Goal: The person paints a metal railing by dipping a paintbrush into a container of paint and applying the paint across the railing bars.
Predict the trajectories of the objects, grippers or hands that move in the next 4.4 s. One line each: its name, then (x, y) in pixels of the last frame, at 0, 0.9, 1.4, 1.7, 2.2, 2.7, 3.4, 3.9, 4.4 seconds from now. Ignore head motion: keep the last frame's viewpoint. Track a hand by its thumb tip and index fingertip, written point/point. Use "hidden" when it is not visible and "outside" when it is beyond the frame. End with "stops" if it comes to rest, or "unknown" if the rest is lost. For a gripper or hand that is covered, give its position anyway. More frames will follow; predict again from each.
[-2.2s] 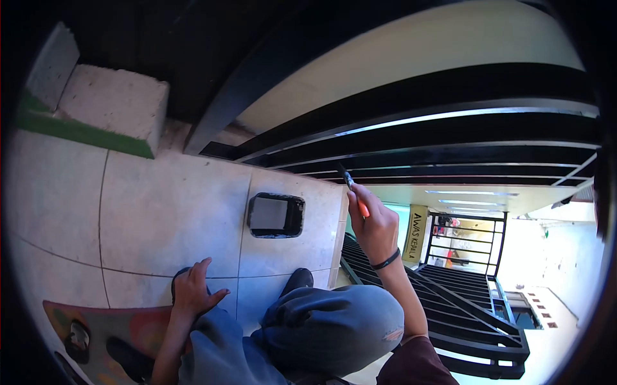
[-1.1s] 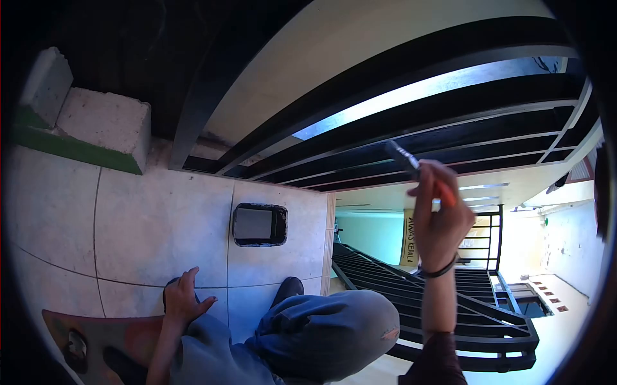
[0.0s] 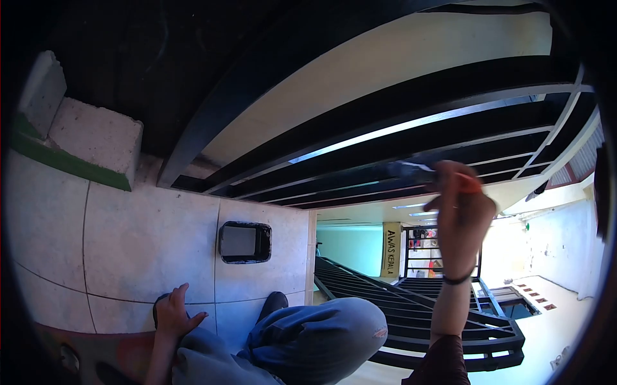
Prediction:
paintbrush with orange-tipped handle: (434, 176) (492, 235) (366, 241) (438, 233) (431, 225) (421, 231) (467, 222) (453, 231) (493, 210)
right hand: (447, 168)/(442, 166) (516, 249)/(504, 235) (383, 254)/(370, 244) (434, 262)/(436, 243) (417, 242)/(437, 229) (408, 253)/(427, 236) (456, 239)/(470, 225) (442, 249)/(457, 235) (478, 236)/(495, 222)

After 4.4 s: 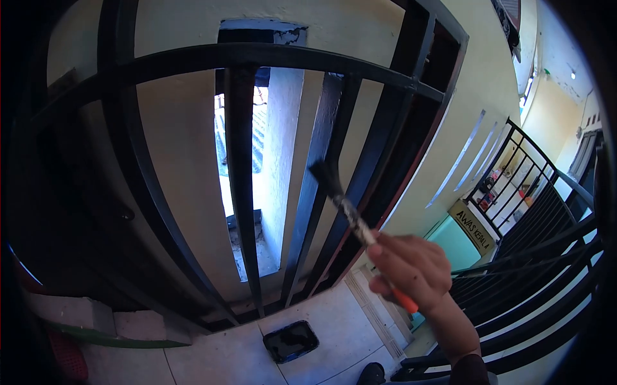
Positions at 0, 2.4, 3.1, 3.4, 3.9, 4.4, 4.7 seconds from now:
paintbrush with orange-tipped handle: (362, 231) (308, 315) (317, 313) (313, 311) (323, 306) (330, 299) (342, 311)
right hand: (359, 283)/(373, 246) (320, 316)/(311, 314) (326, 314)/(317, 313) (323, 310)/(314, 310) (334, 306)/(323, 303) (349, 304)/(336, 297) (365, 310)/(350, 307)

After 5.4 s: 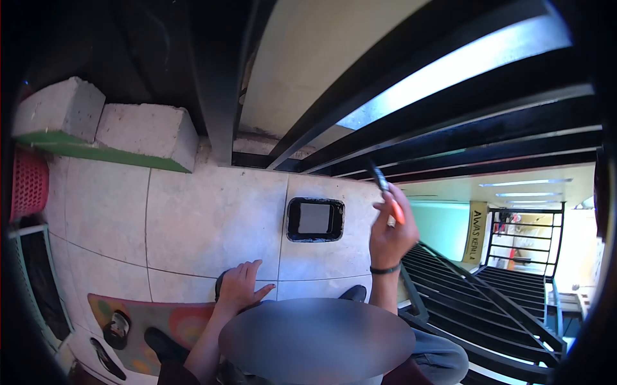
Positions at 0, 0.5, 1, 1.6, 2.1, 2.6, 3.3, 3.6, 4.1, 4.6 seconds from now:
paintbrush with orange-tipped handle: (385, 189) (474, 269) (491, 277) (506, 283) (498, 235) (395, 210) (389, 205) (400, 206) (421, 204) (451, 211)
left hand: (273, 285)/(258, 262) (248, 271)/(242, 247) (256, 262)/(249, 237) (256, 264)/(248, 240) (268, 282)/(256, 260) (269, 282)/(255, 260) (269, 282)/(254, 259) (269, 282)/(255, 259) (268, 279)/(255, 258) (266, 277)/(256, 258)
right hand: (383, 195)/(389, 186) (471, 271)/(478, 260) (487, 276)/(496, 271) (497, 291)/(515, 278) (521, 240)/(507, 230) (397, 218)/(398, 207) (377, 222)/(388, 208) (392, 223)/(405, 207) (435, 211)/(422, 203) (461, 217)/(449, 206)

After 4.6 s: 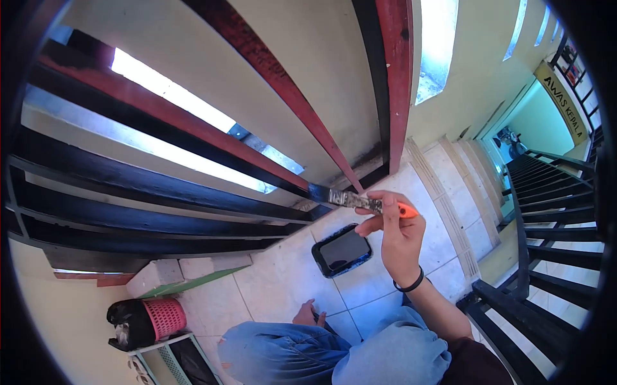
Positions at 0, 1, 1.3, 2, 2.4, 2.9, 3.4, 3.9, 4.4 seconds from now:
paintbrush with orange-tipped handle: (363, 202) (377, 238) (383, 247) (379, 246) (389, 240) (396, 241) (425, 249) (464, 259) (530, 272)
black rectangular paint container: (341, 250) (341, 250) (341, 250) (342, 251) (343, 250) (344, 252) (353, 254) (367, 245) (376, 251)
left hand: (325, 312)/(312, 300) (325, 311)/(313, 300) (314, 282)/(313, 281) (324, 252)/(319, 267) (324, 249)/(322, 254) (328, 253)/(330, 250) (330, 253)/(334, 246) (341, 243)/(348, 237) (336, 239)/(352, 235)
right hand: (389, 195)/(369, 193) (391, 233)/(383, 232) (389, 243)/(387, 242) (386, 243)/(384, 241) (397, 237)/(394, 236) (411, 235)/(402, 237) (470, 245)/(440, 240) (530, 262)/(493, 251) (583, 283)/(557, 255)

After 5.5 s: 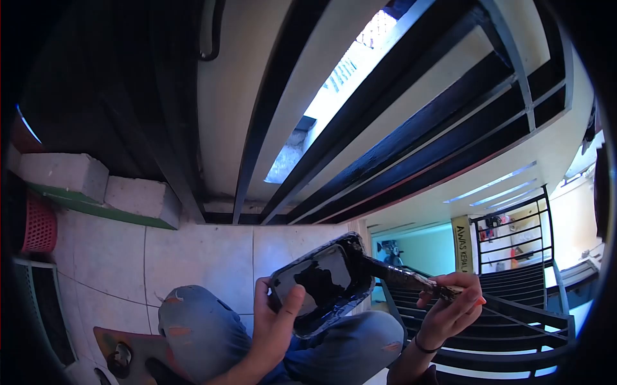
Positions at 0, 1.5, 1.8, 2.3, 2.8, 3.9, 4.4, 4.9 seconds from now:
paintbrush with orange-tipped handle: (422, 283) (427, 263) (419, 250) (406, 248) (432, 215) (417, 205) (429, 202) (447, 192)
black rectangular paint container: (321, 284) (349, 268) (364, 255) (347, 257) (331, 262) (316, 265) (316, 265) (311, 266)
left hand: (297, 286)/(285, 280) (318, 259)/(318, 250) (332, 248)/(335, 240) (316, 251)/(326, 241) (307, 259)/(313, 245) (297, 264)/(299, 250) (295, 265)/(298, 251) (288, 266)/(292, 253)
right hand: (480, 287)/(444, 277) (471, 249)/(440, 255) (457, 248)/(432, 248) (437, 248)/(418, 247) (451, 221)/(432, 211) (428, 203)/(413, 197) (441, 197)/(426, 194) (460, 188)/(441, 182)

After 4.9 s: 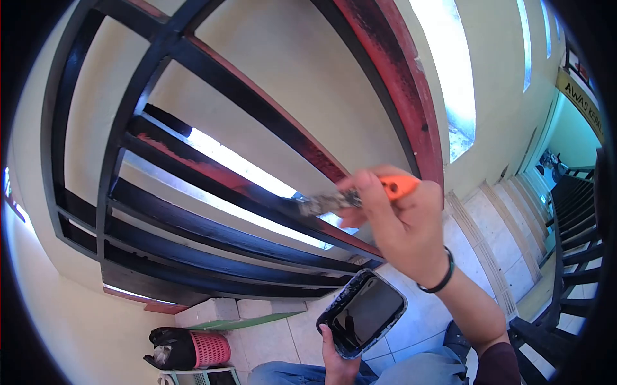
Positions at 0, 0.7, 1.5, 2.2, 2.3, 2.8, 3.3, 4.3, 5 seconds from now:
paintbrush with orange-tipped handle: (349, 198) (310, 132) (304, 173) (260, 109) (263, 99) (303, 160) (363, 211) (377, 221) (379, 215)
right hand: (358, 173)/(344, 185) (324, 94)/(299, 119) (299, 169)/(288, 161) (258, 133)/(254, 124) (252, 133)/(247, 121) (310, 171)/(300, 160) (361, 214)/(363, 210) (383, 215)/(373, 213) (387, 212)/(380, 212)

